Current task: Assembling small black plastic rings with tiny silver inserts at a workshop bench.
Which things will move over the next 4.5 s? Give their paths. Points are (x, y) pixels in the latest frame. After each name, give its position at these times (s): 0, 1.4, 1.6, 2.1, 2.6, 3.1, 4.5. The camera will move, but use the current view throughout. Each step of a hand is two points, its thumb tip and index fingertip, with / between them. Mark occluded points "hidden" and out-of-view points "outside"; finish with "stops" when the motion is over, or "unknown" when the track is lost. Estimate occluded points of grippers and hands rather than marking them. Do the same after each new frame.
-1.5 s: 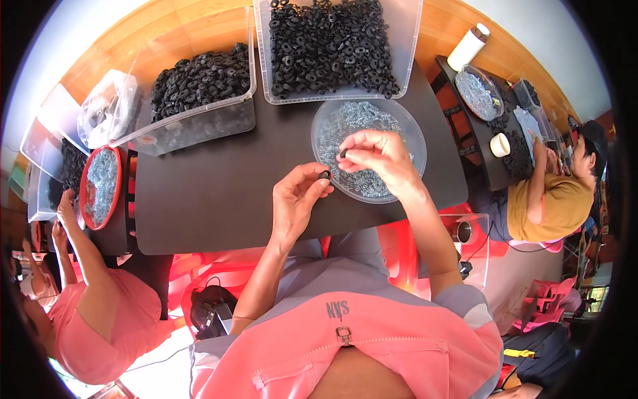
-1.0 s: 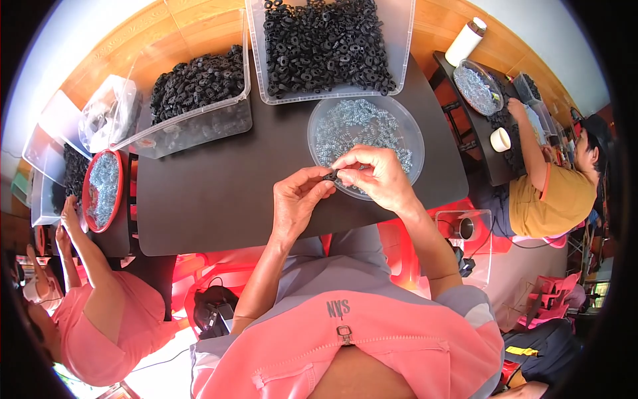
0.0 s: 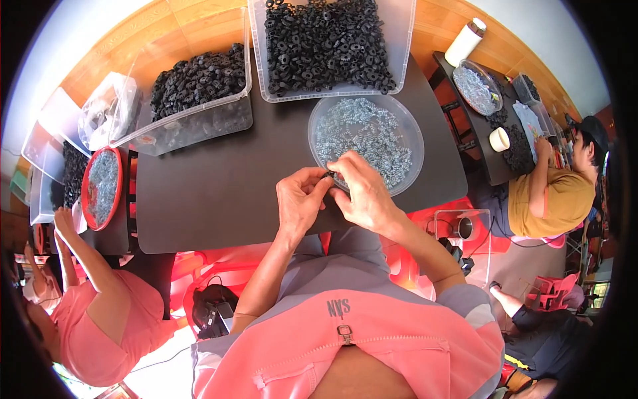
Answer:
small black plastic ring: hidden hidden hidden hidden (318, 124) (331, 139) (327, 137)
left hand: (329, 179)/(328, 175) (236, 81)/(228, 62) (309, 95)/(310, 84) (321, 95)/(322, 88) (321, 130)/(324, 118) (331, 146)/(333, 135) (330, 143)/(328, 133)
right hand: (337, 185)/(334, 167) (371, 162)/(373, 158) (377, 152)/(377, 150) (343, 116)/(347, 115) (361, 123)/(360, 124) (341, 138)/(342, 135) (336, 84)/(335, 82)

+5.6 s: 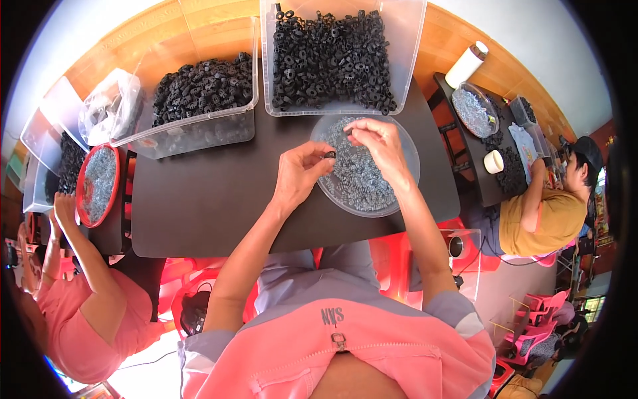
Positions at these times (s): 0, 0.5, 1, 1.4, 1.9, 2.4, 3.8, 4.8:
small black plastic ring: (349, 133) (341, 158) (340, 161) (336, 162) (339, 159) (340, 162) (330, 156) hidden
left hand: (331, 161)/(332, 152) (334, 167)/(335, 157) (337, 169)/(337, 159) (333, 167)/(333, 161) (334, 164)/(335, 158) (336, 166)/(337, 159) (330, 160)/(329, 157) (308, 112)/(309, 101)
right hand: (352, 134)/(347, 130) (348, 157)/(342, 150) (347, 162)/(343, 154) (342, 160)/(340, 156) (345, 155)/(339, 150) (346, 159)/(340, 153) (332, 169)/(334, 145) (356, 151)/(355, 147)

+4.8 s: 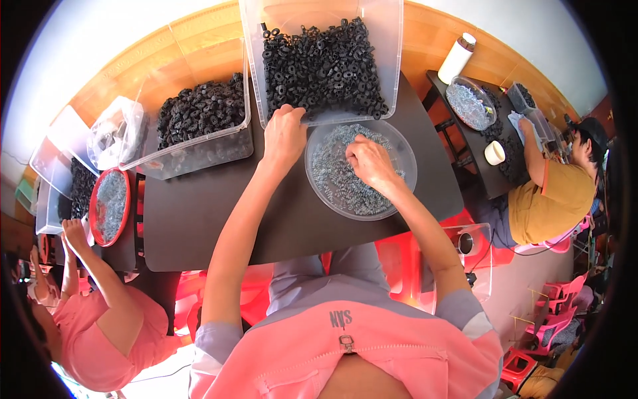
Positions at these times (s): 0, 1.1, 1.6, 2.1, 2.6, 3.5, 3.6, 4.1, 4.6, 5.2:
small black plastic ring: hidden (329, 159) (338, 168) (336, 165) (334, 164) (335, 162) (335, 163) (333, 161) (336, 169) (338, 177)
left hand: (302, 124)/(303, 114) (330, 167)/(329, 157) (335, 174)/(335, 164) (335, 171)/(335, 162) (334, 169)/(334, 160) (334, 169)/(335, 159) (335, 169)/(334, 159) (334, 168)/(335, 158) (335, 175)/(337, 166) (337, 182)/(341, 172)
right hand: (353, 158)/(352, 154) (356, 161)/(349, 157) (346, 168)/(345, 163) (344, 138)/(344, 134) (325, 110)/(321, 106) (335, 120)/(336, 115) (334, 122)/(336, 116) (360, 135)/(354, 128) (349, 167)/(344, 162) (348, 174)/(345, 168)

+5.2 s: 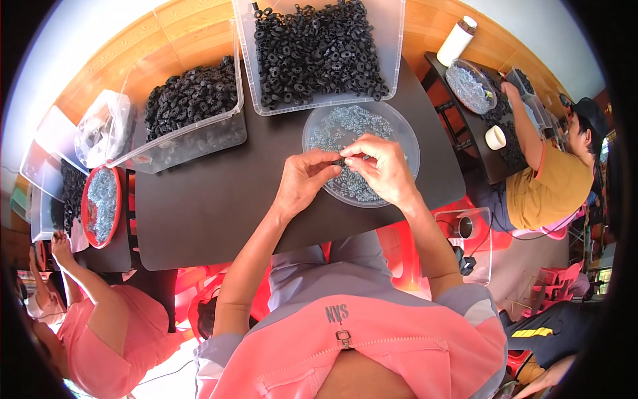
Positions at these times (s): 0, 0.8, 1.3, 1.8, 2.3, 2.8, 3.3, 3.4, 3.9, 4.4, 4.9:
small black plastic ring: (338, 163) (331, 159) (327, 161) (332, 158) (335, 161) (159, 66) hidden hidden hidden hidden hidden
small black plastic ring: (342, 161) (333, 159) (329, 161) (335, 157) (335, 160) (160, 63) hidden hidden hidden hidden hidden
left hand: (337, 168)/(340, 158) (328, 164)/(327, 158) (329, 161)/(331, 157) (327, 157)/(334, 161) (329, 160)/(334, 167) (158, 80)/(152, 75) (287, 110)/(288, 100) (297, 114)/(297, 104) (307, 109)/(308, 97) (305, 106)/(307, 98) (321, 146)/(324, 137)
right hand: (349, 160)/(345, 153) (337, 171)/(335, 154) (332, 169)/(327, 152) (334, 167)/(337, 144) (337, 171)/(339, 153) (375, 154)/(380, 143) (359, 154)/(360, 147) (356, 154)/(357, 149) (364, 147)/(362, 142) (368, 139)/(366, 131) (365, 148)/(362, 143)

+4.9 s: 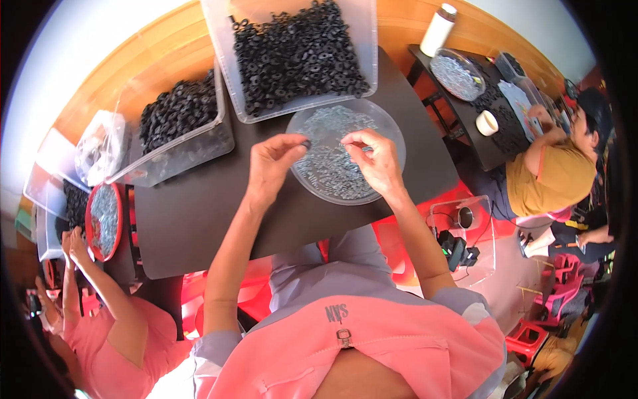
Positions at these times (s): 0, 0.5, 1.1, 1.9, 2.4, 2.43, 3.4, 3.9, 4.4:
small black plastic ring: (306, 145) (314, 160) (312, 157) (314, 157) (313, 157) (314, 157) (313, 159) (319, 163) (322, 168)
small black plastic ring: hidden hidden hidden hidden hidden hidden (324, 150) (322, 160) (326, 166)
tiny silver insert: (342, 144) (317, 158) hidden hidden hidden hidden hidden hidden hidden
left hand: (303, 149)/(306, 139) (311, 165)/(314, 154) (309, 162)/(311, 152) (311, 162)/(313, 153) (312, 161)/(313, 153) (312, 161)/(314, 153) (310, 161)/(315, 154) (315, 164)/(320, 156) (320, 172)/(325, 163)
right hand: (347, 146)/(344, 141) (324, 158)/(321, 153) (320, 148)/(315, 143) (302, 103)/(303, 96) (307, 101)/(309, 99) (310, 100)/(311, 99) (330, 148)/(325, 143) (327, 159)/(325, 154) (333, 165)/(330, 159)

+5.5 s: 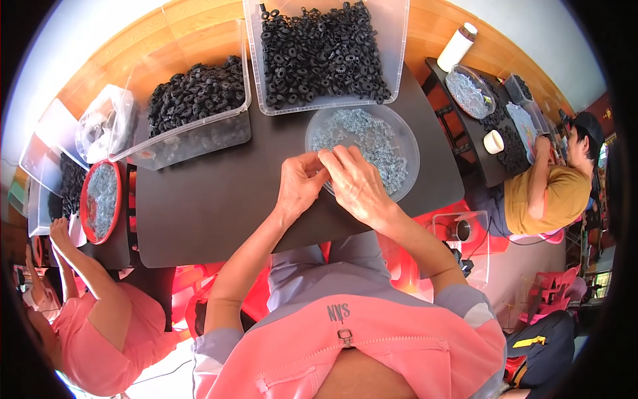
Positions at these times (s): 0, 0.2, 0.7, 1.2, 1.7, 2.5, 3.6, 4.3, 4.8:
small black plastic ring: hidden hidden (332, 158) (335, 165) (317, 153) hidden hidden hidden hidden
small black plastic ring: hidden hidden (333, 157) (336, 164) (318, 151) hidden hidden hidden hidden
left hand: (331, 169)/(332, 166) (331, 169)/(332, 165) (331, 162)/(332, 160) (330, 164)/(335, 169) (307, 147)/(313, 149) (293, 113)/(295, 98) (322, 153)/(326, 148) (329, 163)/(333, 156) (325, 158)/(327, 151)
right hand: (337, 175)/(325, 152) (338, 177)/(325, 156) (335, 173)/(337, 152) (338, 174)/(339, 152) (339, 175)/(346, 142) (367, 162)/(367, 157) (355, 147)/(352, 144) (343, 159)/(346, 155) (339, 130)/(337, 127)

